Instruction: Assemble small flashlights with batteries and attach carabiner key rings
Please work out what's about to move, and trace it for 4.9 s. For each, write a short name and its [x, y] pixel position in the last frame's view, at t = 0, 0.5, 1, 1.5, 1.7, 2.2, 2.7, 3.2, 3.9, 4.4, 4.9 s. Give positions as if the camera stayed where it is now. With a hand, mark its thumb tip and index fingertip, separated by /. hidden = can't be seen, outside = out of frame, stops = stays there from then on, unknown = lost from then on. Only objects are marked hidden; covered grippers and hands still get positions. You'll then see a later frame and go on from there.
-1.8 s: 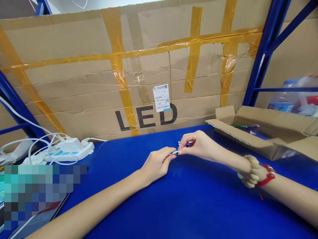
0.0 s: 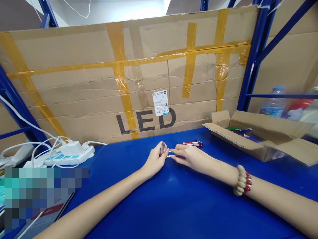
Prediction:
small silver flashlight: [162, 147] [163, 148] [170, 151] [169, 154] [171, 157] [175, 155] [172, 152] [175, 154] [173, 150] [171, 153] [165, 147]
silver carabiner key ring: [171, 156] [171, 155] [172, 144] [178, 153] [183, 157] hidden hidden hidden hidden hidden [176, 146]
left hand: [170, 148]/[165, 153] [171, 149]/[165, 153] [174, 151]/[174, 157] [173, 154]/[173, 155] [174, 159]/[176, 155] [174, 154]/[170, 150] [166, 143]/[167, 145] [163, 142]/[163, 144] [161, 142]/[164, 143] [173, 150]/[173, 154] [170, 146]/[165, 155]
right hand: [172, 157]/[172, 157] [172, 155]/[174, 159] [175, 146]/[170, 147] [181, 157]/[170, 144] [178, 164]/[173, 158] [174, 158]/[172, 157] [173, 151]/[176, 158] [171, 153]/[175, 159] [172, 146]/[181, 156] [172, 152]/[166, 149] [175, 146]/[171, 148]

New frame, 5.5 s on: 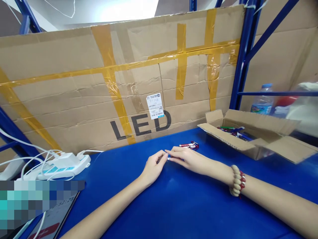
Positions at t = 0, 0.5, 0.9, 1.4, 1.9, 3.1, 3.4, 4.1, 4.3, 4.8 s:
small silver flashlight: [161, 157] [165, 157] [169, 158] [165, 158] [166, 155] stops
silver carabiner key ring: [169, 159] [169, 156] [169, 145] [177, 159] stops
left hand: [168, 153]/[165, 162] [168, 154]/[167, 163] [172, 158]/[174, 161] [170, 159]/[173, 160] [169, 156]/[172, 158] [166, 152]/[166, 153] stops
right hand: [170, 159]/[164, 157] [170, 158]/[172, 162] [171, 150]/[169, 153] [168, 152]/[170, 157] [173, 150]/[172, 151] unknown

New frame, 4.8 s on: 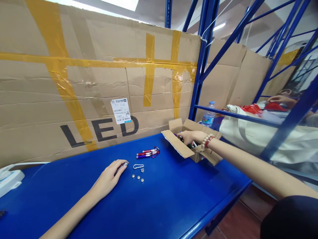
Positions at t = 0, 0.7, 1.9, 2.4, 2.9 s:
right hand: [183, 147]/[178, 141] [182, 132]/[183, 131] [189, 139]/[185, 139] [179, 147]/[179, 147] [178, 142]/[178, 140]

